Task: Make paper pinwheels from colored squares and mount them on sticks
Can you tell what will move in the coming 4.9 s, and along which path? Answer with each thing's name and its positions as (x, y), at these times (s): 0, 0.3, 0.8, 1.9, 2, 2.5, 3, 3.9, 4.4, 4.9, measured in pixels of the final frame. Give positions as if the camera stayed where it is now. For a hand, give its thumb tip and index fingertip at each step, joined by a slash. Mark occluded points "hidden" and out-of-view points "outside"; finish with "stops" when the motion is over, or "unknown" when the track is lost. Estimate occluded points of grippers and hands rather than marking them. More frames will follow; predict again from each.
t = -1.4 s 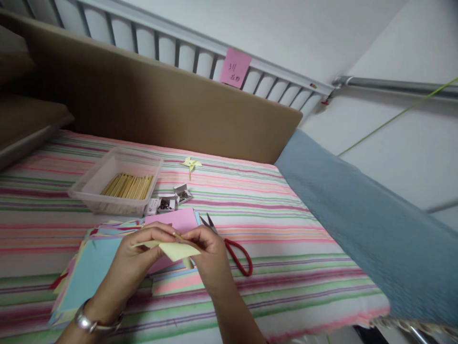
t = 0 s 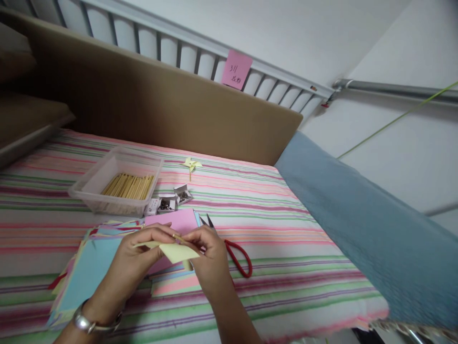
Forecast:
yellow paper pinwheel on a stick: (172, 251) (175, 251) (175, 250) (176, 246) (176, 245) (164, 228) (164, 213) (217, 167) stops
left hand: (171, 244)/(173, 246) (174, 243)/(176, 246) (175, 243)/(176, 244) (172, 244)/(172, 244) (172, 244)/(171, 244) (164, 227)/(158, 219) (154, 217)/(147, 203) unknown
right hand: (181, 240)/(182, 244) (185, 242)/(183, 244) (186, 243)/(184, 245) (186, 241)/(183, 245) (186, 241)/(182, 246) (188, 242)/(184, 241) (195, 244)/(194, 246) (218, 183)/(221, 182) (217, 181)/(220, 180) (191, 226)/(189, 223)

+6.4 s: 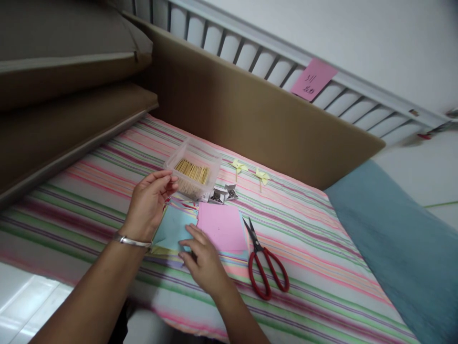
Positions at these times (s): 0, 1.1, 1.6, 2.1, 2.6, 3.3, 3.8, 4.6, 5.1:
light blue paper square: (175, 229) (175, 229) (175, 229) (175, 229) (176, 232) (223, 208) (203, 201) (209, 192) (195, 185)
red-handled scissors: (259, 252) (259, 252) (259, 252) (259, 252) (259, 252) (259, 252) (259, 252) (296, 281) (226, 252)
left hand: (172, 177)/(170, 174) (176, 179)/(174, 176) (183, 182)/(181, 179) (179, 183)/(177, 179) (182, 183)/(180, 180) (209, 196)/(216, 204) (214, 208)/(212, 200) (205, 198)/(202, 198) (199, 185)/(196, 187)
right hand: (182, 253)/(178, 245) (190, 286)/(182, 279) (195, 260)/(199, 269) (174, 261)/(175, 242) (179, 258)/(176, 247) (244, 223)/(238, 220) (250, 238)/(245, 230) (305, 316)/(285, 283) (217, 255)/(209, 240)

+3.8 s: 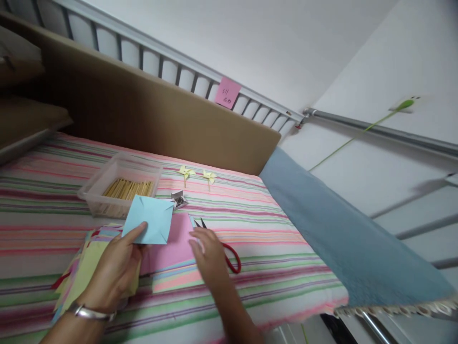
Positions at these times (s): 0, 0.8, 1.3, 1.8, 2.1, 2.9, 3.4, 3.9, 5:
light blue paper square: (149, 220) (131, 215) (122, 205) (138, 207) (136, 207) (139, 210) (140, 210) (127, 206) (172, 231)
red-handled scissors: (219, 247) (238, 257) (172, 266) (172, 274) (169, 275) (171, 272) (172, 273) (171, 272) (201, 241)
left hand: (151, 225)/(148, 216) (130, 218)/(131, 219) (122, 206)/(124, 209) (136, 210)/(135, 204) (134, 210)/(133, 204) (137, 212)/(138, 207) (137, 212)/(138, 207) (127, 207)/(127, 204) (175, 230)/(175, 226)
right hand: (194, 241)/(190, 235) (241, 290)/(229, 268) (150, 276)/(149, 262) (157, 280)/(155, 273) (153, 282)/(153, 276) (154, 280)/(154, 272) (154, 280)/(154, 274) (162, 283)/(156, 272) (189, 245)/(191, 231)

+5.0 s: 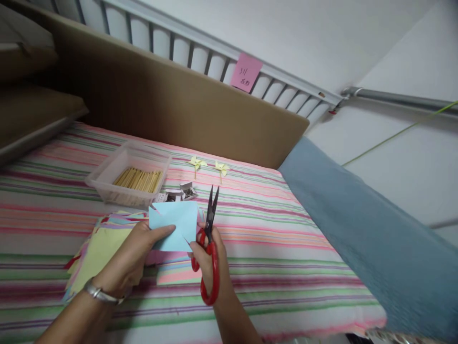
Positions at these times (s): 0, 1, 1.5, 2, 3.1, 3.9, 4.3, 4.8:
light blue paper square: (174, 226) (128, 214) (129, 217) (127, 216) (162, 247) (172, 223) (135, 213) (130, 216)
red-handled scissors: (208, 236) (170, 274) (170, 274) (169, 273) (214, 238) (207, 239) (176, 264) (171, 270)
left hand: (178, 225)/(180, 219) (130, 215)/(136, 212) (132, 218)/(137, 215) (131, 218)/(133, 219) (161, 249)/(167, 245) (177, 220)/(180, 215) (142, 214)/(144, 213) (134, 216)/(139, 215)
right hand: (193, 241)/(197, 226) (152, 286)/(154, 276) (152, 287)/(154, 276) (151, 288)/(153, 278) (202, 244)/(203, 223) (191, 243)/(195, 227) (164, 282)/(162, 269) (158, 284)/(159, 275)

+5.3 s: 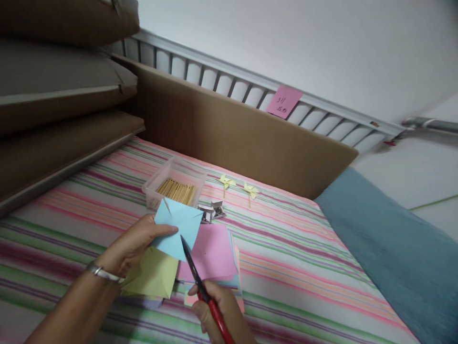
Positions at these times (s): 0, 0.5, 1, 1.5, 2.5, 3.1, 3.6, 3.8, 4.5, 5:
light blue paper square: (177, 227) (177, 227) (196, 249) (232, 263) (176, 228) (178, 230) (178, 230) (177, 229) (210, 284) (231, 260)
red-handled scissors: (203, 290) (203, 292) (252, 273) (265, 268) (205, 295) (205, 295) (206, 296) (206, 295) (243, 275) (263, 271)
left hand: (181, 228)/(183, 227) (183, 228)/(183, 228) (198, 249)/(201, 245) (229, 253)/(233, 254) (183, 230)/(182, 225) (183, 232)/(183, 227) (185, 231)/(184, 227) (182, 231)/(183, 225) (214, 285)/(217, 282) (239, 260)/(237, 252)
right hand: (191, 306)/(189, 296) (190, 307)/(189, 297) (235, 281)/(236, 255) (248, 267)/(250, 252) (191, 307)/(190, 298) (191, 308)/(189, 299) (189, 308)/(190, 299) (192, 308)/(191, 299) (226, 283)/(228, 262) (247, 266)/(249, 254)

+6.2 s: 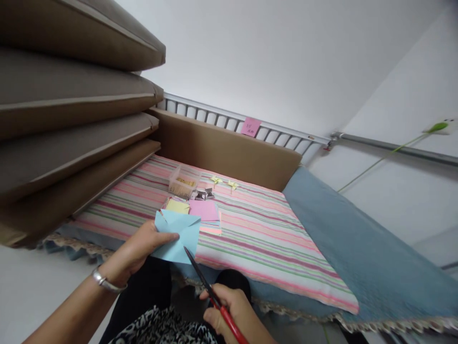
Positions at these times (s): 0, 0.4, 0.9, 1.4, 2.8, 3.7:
light blue paper square: (177, 235) (184, 240) (188, 241) (192, 243) (156, 211) (204, 241)
red-handled scissors: (215, 299) (219, 301) (224, 304) (227, 305) (211, 215) (211, 215)
left hand: (182, 235)/(183, 228) (190, 240)/(192, 229) (194, 241)/(195, 229) (197, 244)/(197, 236) (157, 210)/(163, 207) (205, 242)/(206, 238)

